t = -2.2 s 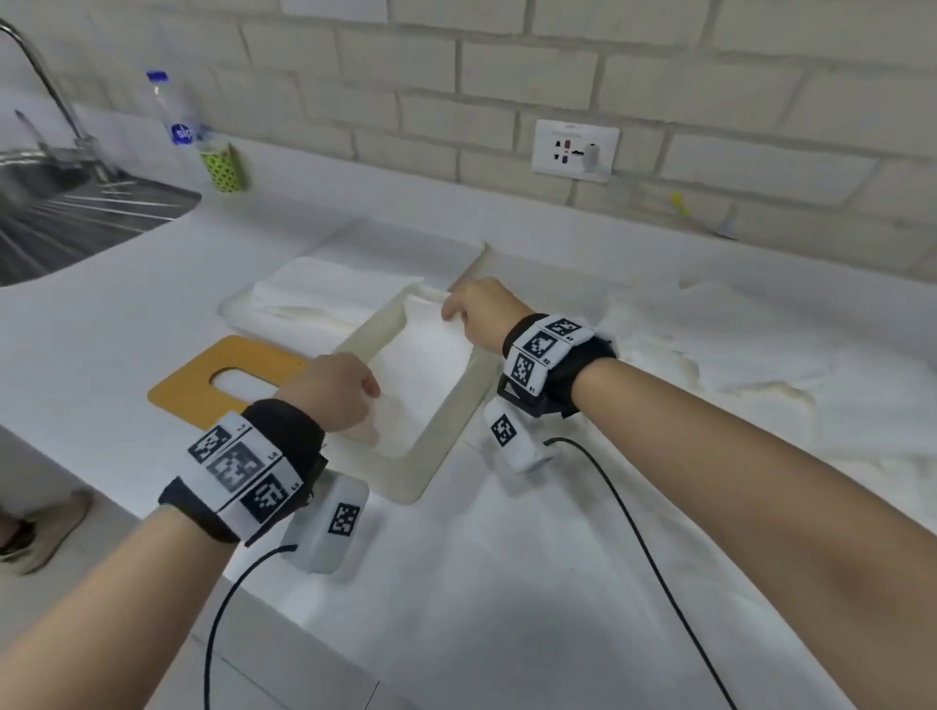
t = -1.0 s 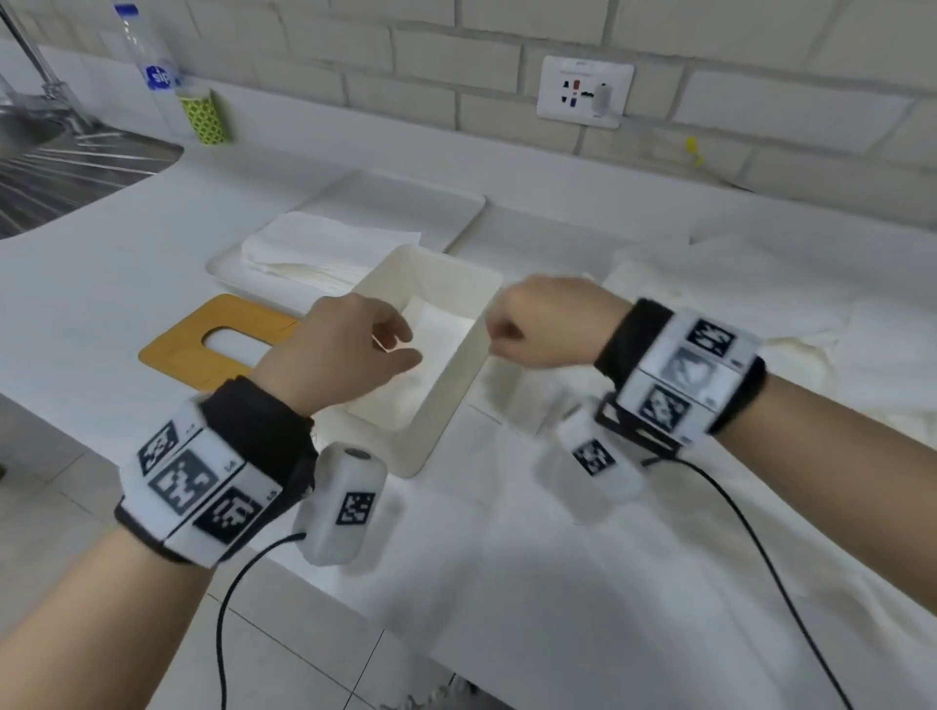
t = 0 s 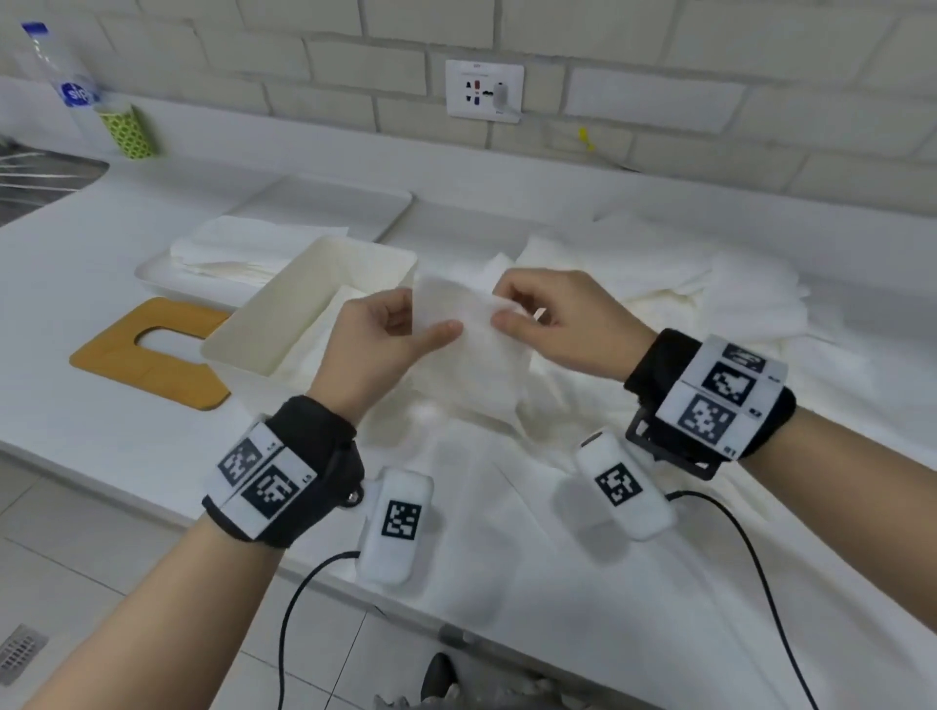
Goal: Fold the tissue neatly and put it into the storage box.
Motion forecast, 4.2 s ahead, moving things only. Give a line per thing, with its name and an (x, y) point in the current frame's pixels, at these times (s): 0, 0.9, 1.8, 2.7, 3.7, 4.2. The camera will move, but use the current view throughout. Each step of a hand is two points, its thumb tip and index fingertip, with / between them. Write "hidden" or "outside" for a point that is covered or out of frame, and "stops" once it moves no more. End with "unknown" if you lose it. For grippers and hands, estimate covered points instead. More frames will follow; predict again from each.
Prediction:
white tissue stack: (468, 348) (384, 370) (461, 372) (512, 365) (533, 293) (521, 303)
left hand: (462, 325)/(455, 303) (352, 336)/(364, 338) (455, 283)/(485, 292) (484, 300)/(501, 335) (499, 220)/(498, 285) (485, 255)/(521, 272)
right hand: (492, 317)/(504, 323) (428, 359)/(445, 329) (542, 264)/(531, 226) (536, 252)/(513, 244) (577, 205)/(580, 217) (568, 216)/(565, 227)

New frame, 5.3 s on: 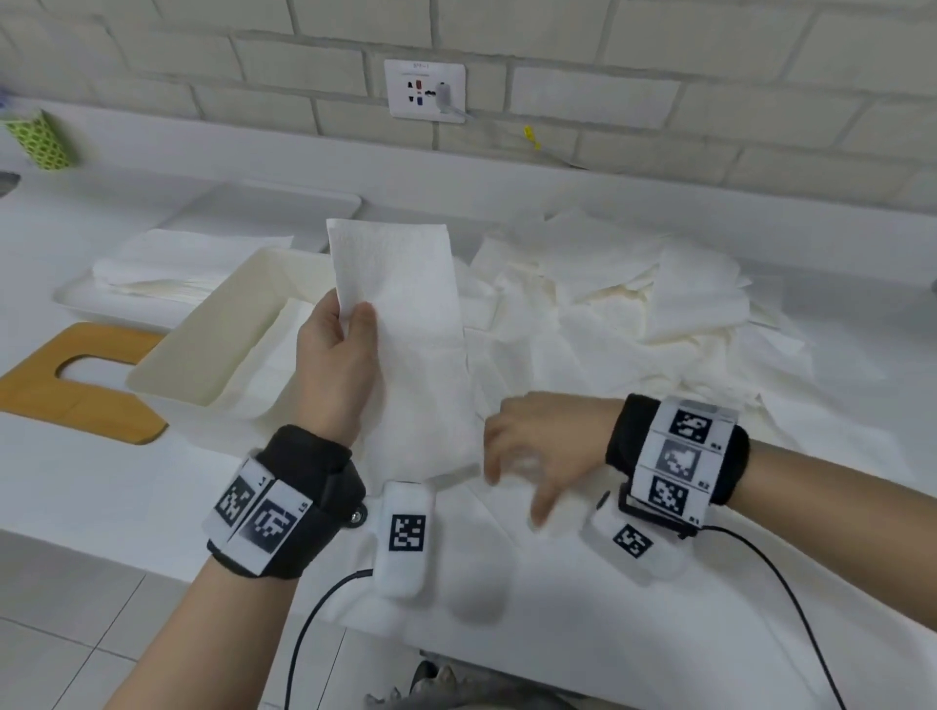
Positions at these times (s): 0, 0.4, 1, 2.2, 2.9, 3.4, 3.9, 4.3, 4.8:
white tissue stack: (410, 351) (409, 360) (410, 365) (503, 326) (470, 337) (431, 360) (436, 355) (497, 337) (525, 335)
left hand: (364, 304)/(383, 290) (363, 320)/(379, 300) (360, 326)/(319, 227) (471, 274)/(490, 285) (409, 279)/(442, 291) (373, 319)/(345, 250) (421, 329)/(409, 292) (464, 279)/(497, 277) (486, 299)/(512, 302)
right hand: (524, 524)/(486, 476) (518, 469)/(483, 467) (517, 410)/(508, 406) (535, 254)/(532, 216) (508, 354)/(518, 367) (558, 518)/(536, 487) (561, 402)/(571, 408) (601, 235)/(606, 232) (534, 262)/(559, 220)

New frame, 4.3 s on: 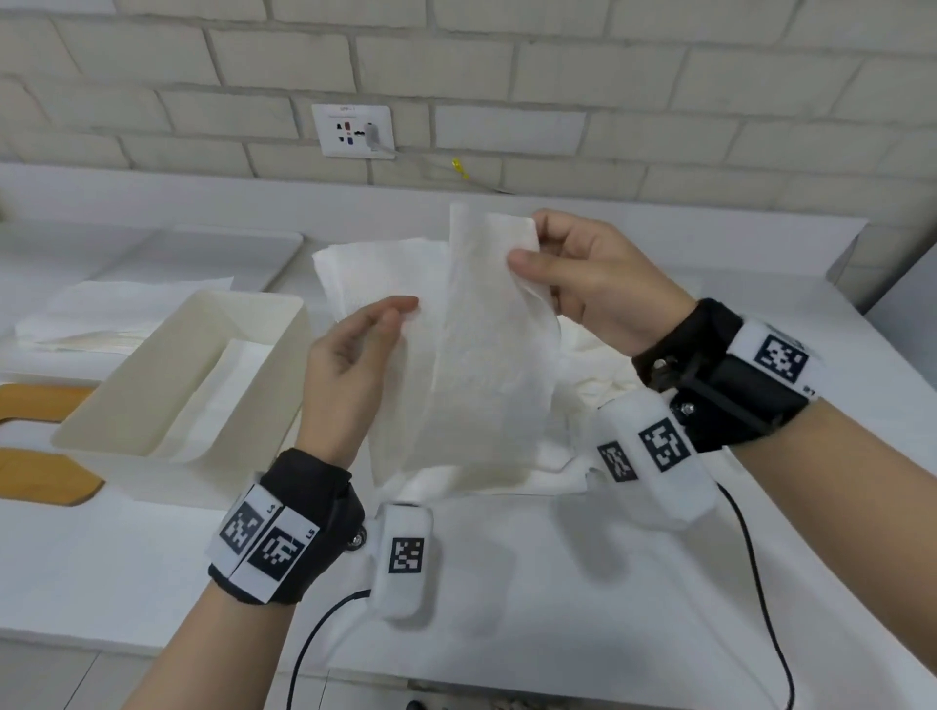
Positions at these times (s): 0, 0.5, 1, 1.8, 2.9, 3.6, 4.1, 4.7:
white tissue stack: (425, 357) (449, 352) (462, 332) (760, 302) outside outside (902, 473) (886, 478)
left hand: (388, 306)/(419, 302) (411, 323)/(435, 324) (432, 295)/(454, 282) (688, 330)/(688, 301) (920, 398)/(912, 369) (930, 373)/(927, 319) (852, 456)/(845, 433) (829, 450)/(824, 430)
right hand: (502, 256)/(505, 254) (450, 285)/(470, 246) (508, 269)/(512, 270) (770, 326)/(773, 325) outside outside outside outside/(922, 464)

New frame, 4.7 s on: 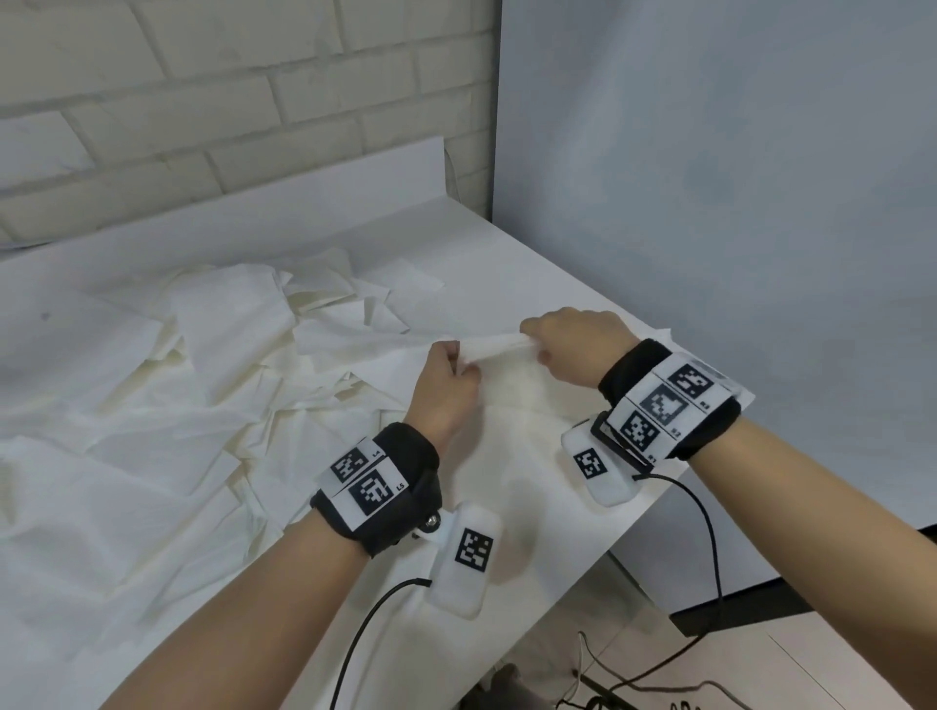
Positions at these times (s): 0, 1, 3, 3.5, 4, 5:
white tissue stack: (507, 369) (219, 428) outside outside stops
left hand: (471, 365)/(465, 347) (241, 453)/(195, 382) outside outside outside outside
right hand: (551, 342)/(531, 336) (243, 315)/(230, 270) outside outside outside/(115, 651) outside

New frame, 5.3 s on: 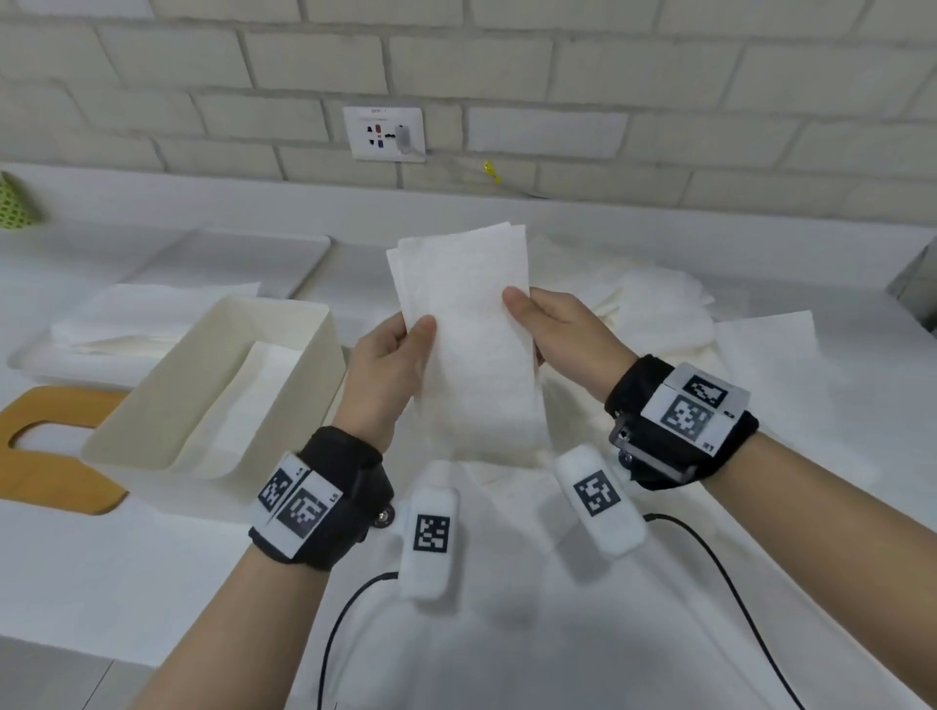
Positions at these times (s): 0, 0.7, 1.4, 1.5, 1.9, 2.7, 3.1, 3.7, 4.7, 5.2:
white tissue stack: (471, 343) (393, 384) (407, 369) (396, 368) (400, 365) (507, 330) (510, 352) (518, 331) (503, 303) (499, 325)
left hand: (427, 317)/(447, 315) (351, 363)/(369, 355) (367, 363)/(369, 325) (357, 358)/(332, 298) (357, 364)/(389, 325) (522, 309)/(512, 279) (523, 323)/(510, 335) (493, 296)/(477, 327) (433, 250)/(470, 277) (475, 262)/(495, 272)
right hand: (499, 284)/(506, 332) (502, 472)/(465, 430) (507, 417)/(492, 427) (523, 394)/(496, 390) (559, 336)/(543, 332) (532, 277)/(515, 274) (537, 313)/(530, 300) (545, 308)/(536, 282) (563, 216)/(544, 226) (526, 245)/(525, 266)

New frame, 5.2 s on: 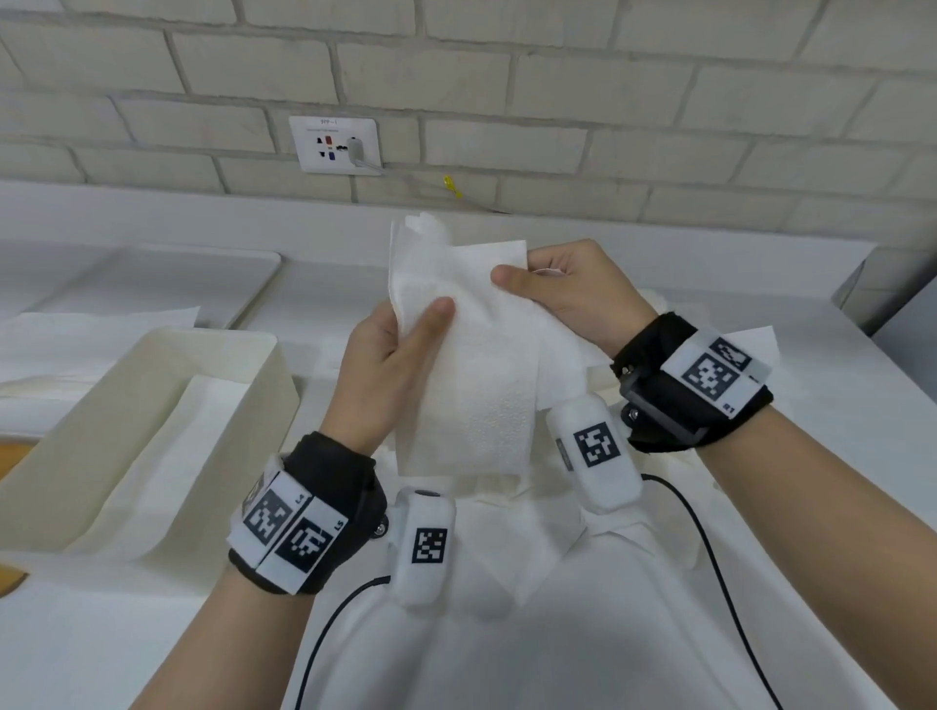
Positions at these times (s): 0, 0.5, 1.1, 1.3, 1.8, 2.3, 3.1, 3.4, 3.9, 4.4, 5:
white tissue stack: (466, 359) (398, 379) (453, 393) (448, 388) (440, 398) (493, 395) (450, 382) (405, 390) (338, 427) (334, 427) (341, 414)
left hand: (437, 293)/(459, 302) (380, 329)/(316, 254) (429, 321)/(457, 334) (409, 309)/(440, 318) (425, 322)/(436, 349) (482, 349)/(493, 362) (450, 391)/(348, 293) (365, 438)/(363, 400) (319, 477)/(313, 430) (325, 491)/(296, 450) (309, 458)/(300, 433)
right hand: (492, 272)/(491, 294) (513, 274)/(516, 233) (442, 351)/(456, 324) (446, 408)/(437, 322) (484, 302)/(470, 313) (462, 276)/(475, 282) (476, 348)/(477, 333) (436, 374)/(440, 358) (380, 404)/(387, 394) (364, 443)/(378, 410) (353, 433)/(370, 412)

